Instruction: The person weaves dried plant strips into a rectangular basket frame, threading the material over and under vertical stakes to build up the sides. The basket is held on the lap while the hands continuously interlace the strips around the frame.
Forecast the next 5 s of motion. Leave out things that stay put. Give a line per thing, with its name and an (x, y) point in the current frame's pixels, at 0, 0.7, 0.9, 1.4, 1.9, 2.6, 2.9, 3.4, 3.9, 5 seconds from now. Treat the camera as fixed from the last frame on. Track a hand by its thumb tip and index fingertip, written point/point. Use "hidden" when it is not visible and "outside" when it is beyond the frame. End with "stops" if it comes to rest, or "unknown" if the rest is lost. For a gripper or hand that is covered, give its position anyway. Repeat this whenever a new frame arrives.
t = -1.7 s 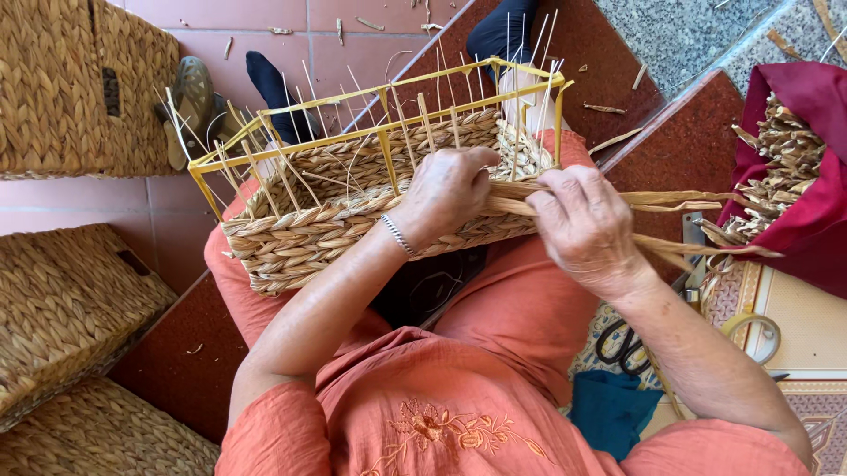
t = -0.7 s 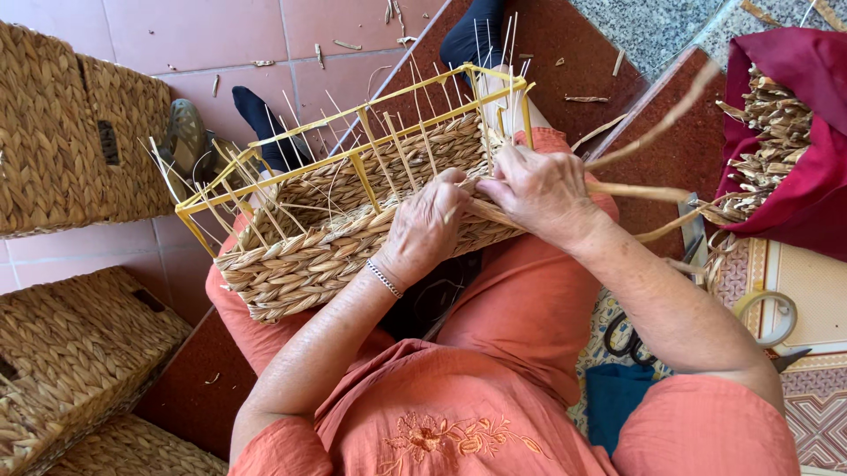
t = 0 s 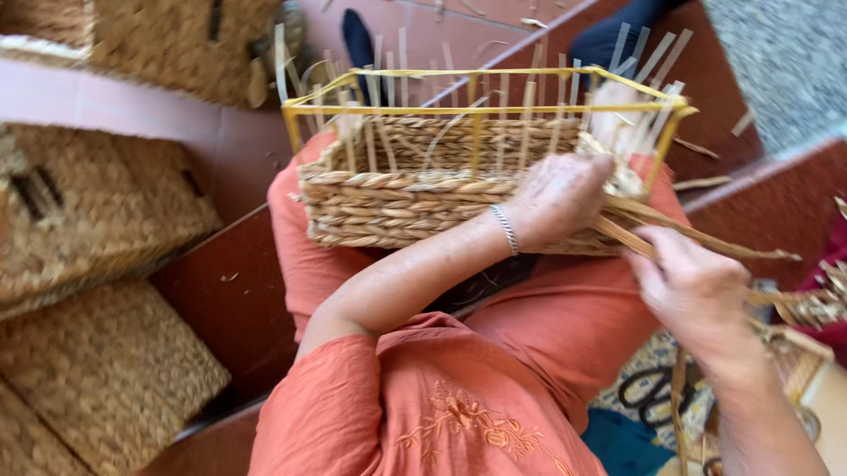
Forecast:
long dried plant weaving strips: (655, 231) (666, 219) (675, 219) (710, 269) (716, 262) (710, 247) (729, 227) (697, 242) (712, 156) (640, 124)
left hand: (605, 183)/(607, 171) (621, 216)/(620, 187) (599, 211)/(608, 195) (602, 190)/(598, 167) (621, 187)/(638, 175) (616, 210)/(632, 182) (605, 217)/(616, 213) (614, 195)/(650, 147) (647, 195)/(646, 186) (619, 196)/(626, 182)
right hand: (631, 249)/(643, 230) (668, 207)/(669, 215) (648, 207)/(657, 191) (613, 205)/(639, 209) (662, 248)/(666, 231) (664, 198)/(669, 194) (619, 190)/(652, 191) (654, 261)/(677, 247) (746, 179)/(758, 169) (647, 152)/(634, 138)

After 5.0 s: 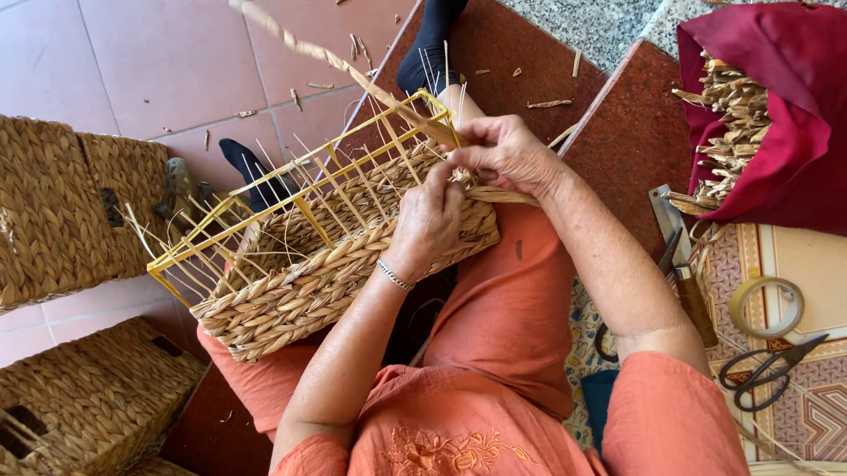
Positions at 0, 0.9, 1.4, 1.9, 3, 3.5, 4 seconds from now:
rectangular woven basket with yellow frame: (333, 235) (331, 236) (330, 234) (323, 233) (319, 269) (327, 258) (289, 280)
long dried plant weaving strips: (430, 126) (549, 179) (551, 162) (559, 140) (313, 364) (346, 342) (357, 348)
left hand: (459, 185)/(463, 169) (485, 169)/(465, 175) (478, 159)/(470, 182) (484, 160)/(466, 175) (248, 327)/(212, 320) (286, 304)/(286, 282) (322, 355)/(303, 333)
right hand: (436, 148)/(428, 140) (552, 177)/(545, 181) (527, 189)/(523, 180) (475, 154)/(470, 156) (342, 340)/(336, 331) (350, 337)/(341, 323) (276, 365)/(277, 359)

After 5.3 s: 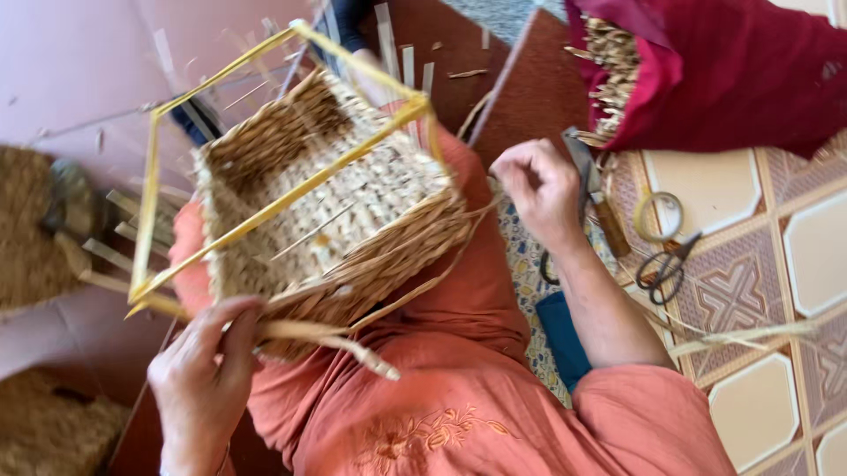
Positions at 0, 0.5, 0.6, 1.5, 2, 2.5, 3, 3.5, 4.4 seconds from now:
rectangular woven basket with yellow frame: (318, 205) (320, 205) (319, 203) (283, 194) (280, 187) (297, 180) (289, 187) (288, 186) (284, 198)
long dried plant weaving strips: (331, 331) (325, 342) (328, 339) (371, 228) (343, 226) (389, 213) (395, 223) (398, 201) (406, 207)
left hand: (250, 316)/(251, 302) (247, 317)/(245, 307) (249, 313)/(247, 303) (273, 302)/(265, 290) (281, 251)/(268, 242) (300, 255)/(287, 233) (300, 269)/(309, 224) (315, 253)/(306, 246) (307, 278)/(303, 263)
right hand: (497, 162)/(498, 169) (582, 129)/(586, 128) (582, 122)/(586, 128) (304, 272)/(297, 262) (342, 252)/(326, 247) (351, 278)/(335, 261) (340, 253)/(312, 244) (348, 228)/(351, 215) (390, 195)/(387, 184)

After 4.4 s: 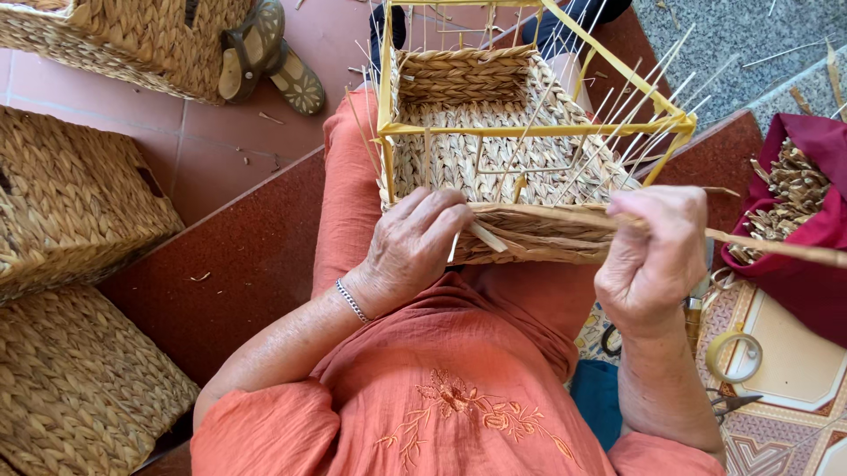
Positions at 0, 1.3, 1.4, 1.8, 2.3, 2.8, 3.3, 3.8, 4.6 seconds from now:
long dried plant weaving strips: (609, 222) (584, 227) (587, 229) (587, 230) (581, 233) (596, 223) (597, 208) (572, 223) (601, 260)
left hand: (451, 224)/(466, 211) (466, 207)/(484, 181) (480, 207)/(499, 181) (474, 222)/(504, 182) (471, 223)/(501, 180) (500, 218)/(506, 191) (470, 238)/(476, 228) (484, 196)/(490, 179) (493, 200)/(493, 185)
right hand: (613, 204)/(619, 193) (514, 245)/(504, 221) (517, 247)/(508, 222) (519, 233)/(520, 216) (546, 243)/(538, 221) (557, 213)/(555, 197) (506, 204)/(525, 198) (540, 225)/(558, 219) (619, 313)/(627, 304)

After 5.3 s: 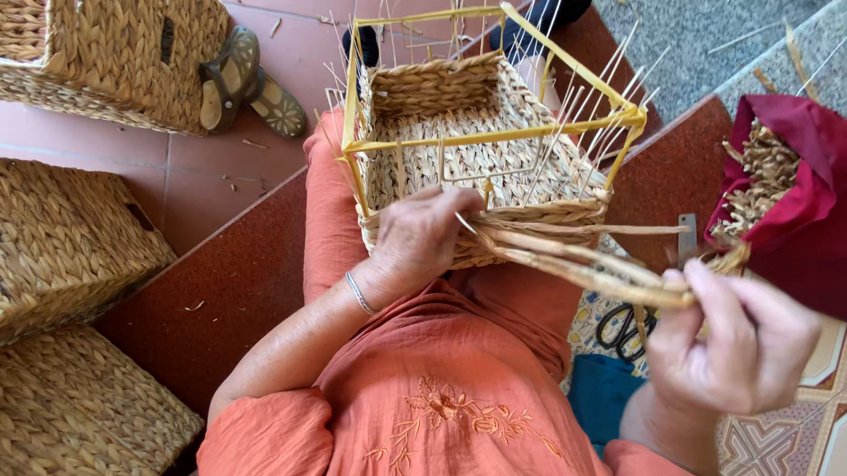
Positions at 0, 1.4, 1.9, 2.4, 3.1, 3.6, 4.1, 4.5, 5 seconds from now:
rectangular woven basket with yellow frame: (474, 152) (482, 171) (471, 175) (468, 174) (465, 186) (474, 173) (462, 163) (459, 164) (469, 161)
long dried plant weaving strips: (596, 268) (485, 237) (449, 181) (446, 138) (507, 241) (546, 238) (568, 261) (604, 195) (617, 278)
left hand: (464, 213)/(476, 203) (446, 222)/(494, 206) (429, 102)/(414, 111) (450, 78)/(417, 96) (503, 233)/(504, 233) (401, 85)/(401, 85) (435, 230)/(463, 183) (452, 218)/(470, 195) (463, 215)/(473, 208)
right hand: (686, 283)/(697, 280) (472, 249)/(480, 237) (483, 257)/(485, 251) (453, 258)/(448, 238) (546, 230)/(552, 203) (556, 228)/(546, 213) (497, 156)/(492, 140) (556, 238)/(572, 217) (607, 297)/(599, 254)

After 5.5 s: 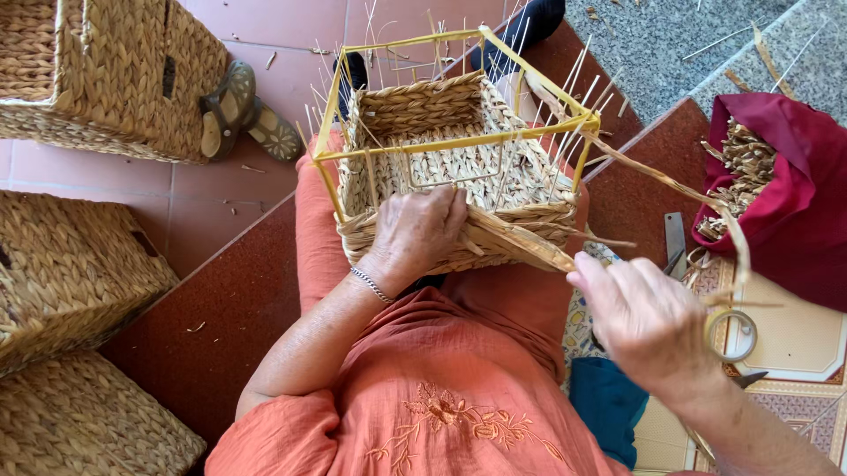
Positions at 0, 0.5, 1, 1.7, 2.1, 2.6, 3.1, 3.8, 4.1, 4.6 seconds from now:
rectangular woven basket with yellow frame: (453, 161) (447, 192) (448, 196) (455, 193) (454, 193) (451, 191) stops
long dried plant weaving strips: (569, 258) (573, 254) (617, 254) (540, 253) (625, 251) (595, 252) (530, 254) (544, 265) (540, 266) (542, 278)
left hand: (468, 193)/(450, 215) (460, 198)/(432, 219) (456, 211)/(437, 200) (459, 236)/(504, 203) (481, 238)/(488, 223) (486, 264)/(508, 218) (461, 254)/(474, 240) (471, 225)/(467, 221) (479, 219)/(469, 179) (501, 232)/(518, 216)
right hand: (563, 284)/(573, 255) (591, 254)/(614, 268) (626, 263)/(654, 250) (530, 261)/(535, 246) (516, 249)/(507, 221) (569, 236)/(550, 224) (510, 241)/(533, 224) (508, 244)/(541, 264) (521, 255)/(548, 260) (532, 294)/(548, 270)

